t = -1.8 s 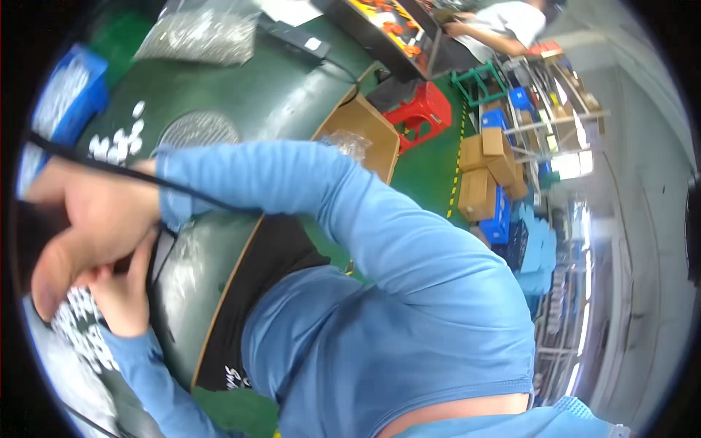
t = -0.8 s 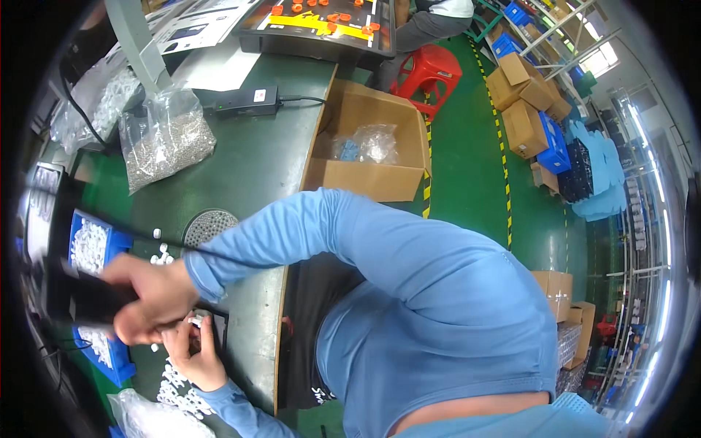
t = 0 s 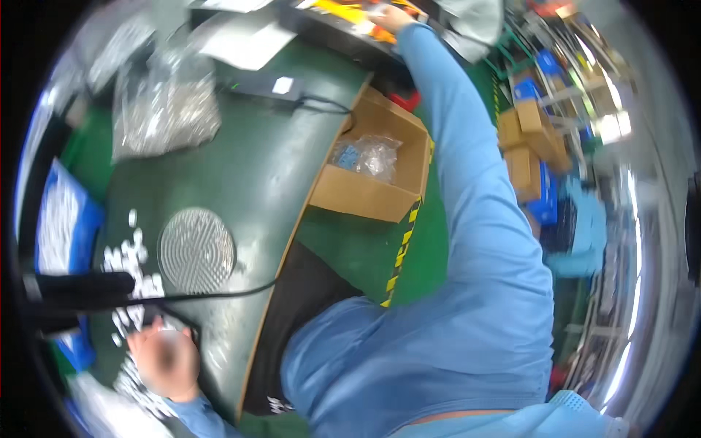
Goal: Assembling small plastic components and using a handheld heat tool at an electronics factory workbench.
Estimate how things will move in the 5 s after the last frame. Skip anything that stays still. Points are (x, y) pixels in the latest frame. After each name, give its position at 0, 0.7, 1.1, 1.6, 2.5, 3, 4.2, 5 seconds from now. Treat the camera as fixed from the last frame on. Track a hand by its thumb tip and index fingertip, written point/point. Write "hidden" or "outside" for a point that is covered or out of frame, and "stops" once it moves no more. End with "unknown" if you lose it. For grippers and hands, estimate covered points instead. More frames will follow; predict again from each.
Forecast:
round orange plastic housing: hidden (272, 316) (132, 391) (129, 411) (129, 404) (109, 401) hidden outside
left hand: (180, 335)/(159, 323) (167, 339)/(120, 334) (155, 380)/(110, 390) (139, 394)/(101, 409) (141, 394)/(103, 403) (103, 419)/(109, 380) unknown
right hand: (355, 20)/(347, 13) (239, 341)/(204, 343) (140, 401)/(115, 399) (145, 416)/(124, 406) (146, 407)/(124, 400) (141, 412)/(106, 395) (140, 382)/(118, 376) (191, 392)/(178, 395)

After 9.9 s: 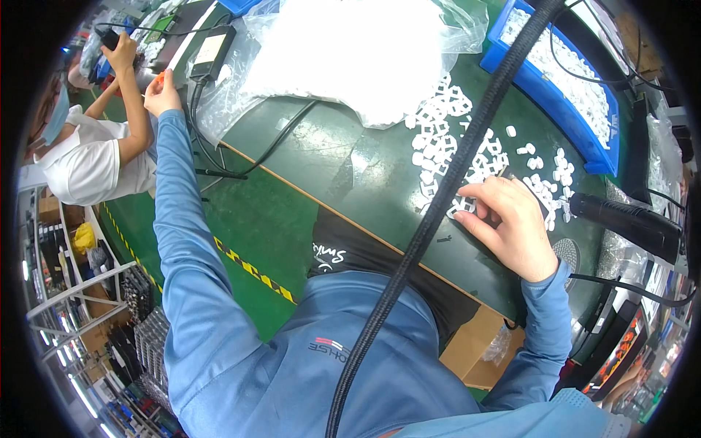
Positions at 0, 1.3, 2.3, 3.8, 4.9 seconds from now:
round orange plastic housing: (160, 81) (535, 123) (530, 132) (535, 158) (543, 165)
left hand: (169, 69)/(163, 75) (541, 120)/(547, 134) (526, 147)/(547, 116) (526, 172)/(556, 136) (527, 179)/(552, 148)
right hand: (466, 217)/(469, 198) (520, 178)/(544, 137) (531, 168)/(553, 128) (507, 178)/(535, 155) (529, 169)/(546, 156)

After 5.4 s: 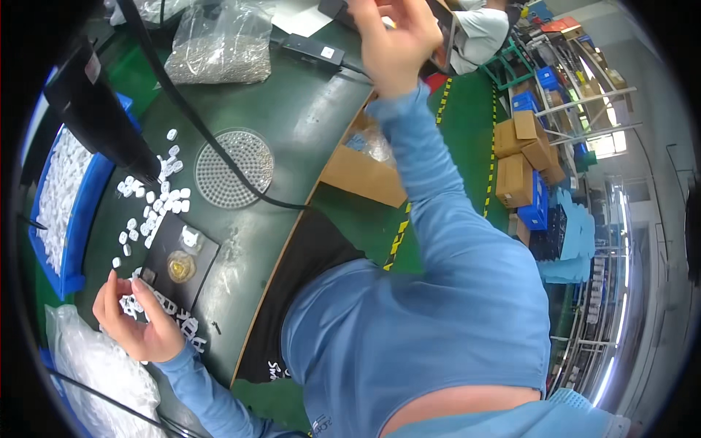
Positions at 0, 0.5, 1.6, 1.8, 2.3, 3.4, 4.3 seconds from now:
white plastic clip assembly: (189, 237) (189, 237) hidden hidden hidden (190, 234) (124, 272)
left hand: (130, 285)/(108, 273) (110, 306)/(91, 290) (107, 271)/(84, 269) (106, 275)/(86, 276) (124, 277)/(109, 270) (118, 282)/(109, 272) (140, 272)/(112, 253)
right hand: (355, 3)/outside outside (125, 238)/(109, 236) (163, 214)/(151, 208) (193, 230)/(191, 225) (207, 240)/(184, 233) (138, 251)/(108, 239)

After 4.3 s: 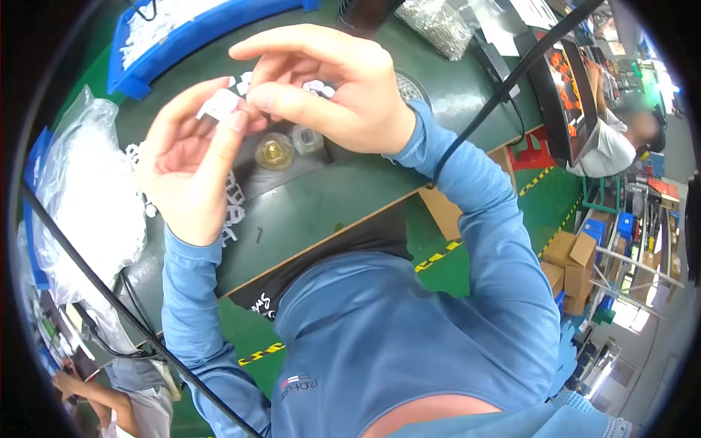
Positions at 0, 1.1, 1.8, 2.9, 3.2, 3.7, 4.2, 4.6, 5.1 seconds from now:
white plastic clip assembly: (220, 106) (252, 111) hidden (273, 99) hidden hidden hidden hidden hidden
small white plastic cap: hidden hidden hidden hidden hidden hidden hidden (213, 102) (223, 113)
left hand: (238, 120)/(221, 78) (228, 112)/(241, 113) (199, 126)/(309, 147) (257, 94)/(248, 87) (202, 88)/(192, 80) (191, 96)/(185, 78) (153, 95)/(156, 81) (197, 106)/(222, 92) (224, 111)/(243, 112)
right hand: (262, 97)/(239, 57) (255, 124)/(243, 94) (276, 155)/(252, 125) (286, 109)/(278, 96) (265, 104)/(248, 88) (227, 78)/(221, 63) (196, 100)/(202, 85) (213, 112)/(211, 89) (236, 129)/(232, 109)

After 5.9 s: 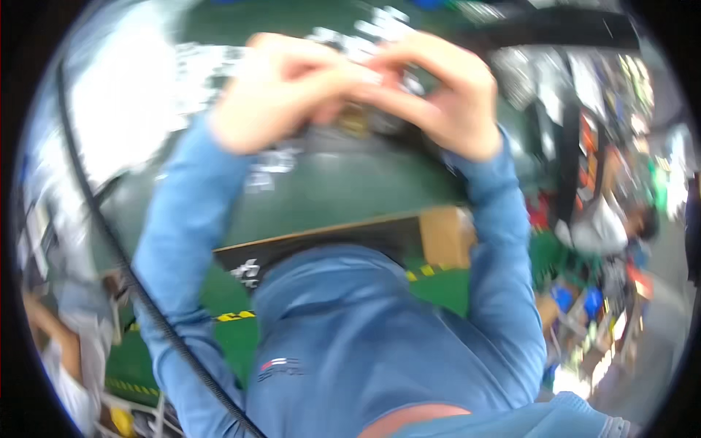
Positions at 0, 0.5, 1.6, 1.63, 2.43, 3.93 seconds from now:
small white plastic cap: (370, 77) (397, 116) (406, 117) (406, 117) (406, 117) hidden
white plastic clip frame: hidden hidden hidden hidden (333, 33) (397, 117)
left hand: (367, 77)/(366, 95) (328, 35)/(338, 45) (297, 27)/(302, 13) (294, 19)/(299, 6) (328, 37)/(335, 25) (366, 71)/(373, 63)
right hand: (373, 94)/(376, 64) (395, 132)/(394, 112) (446, 94)/(449, 86) (469, 96)/(469, 88) (374, 77)/(388, 34) (402, 131)/(393, 102)

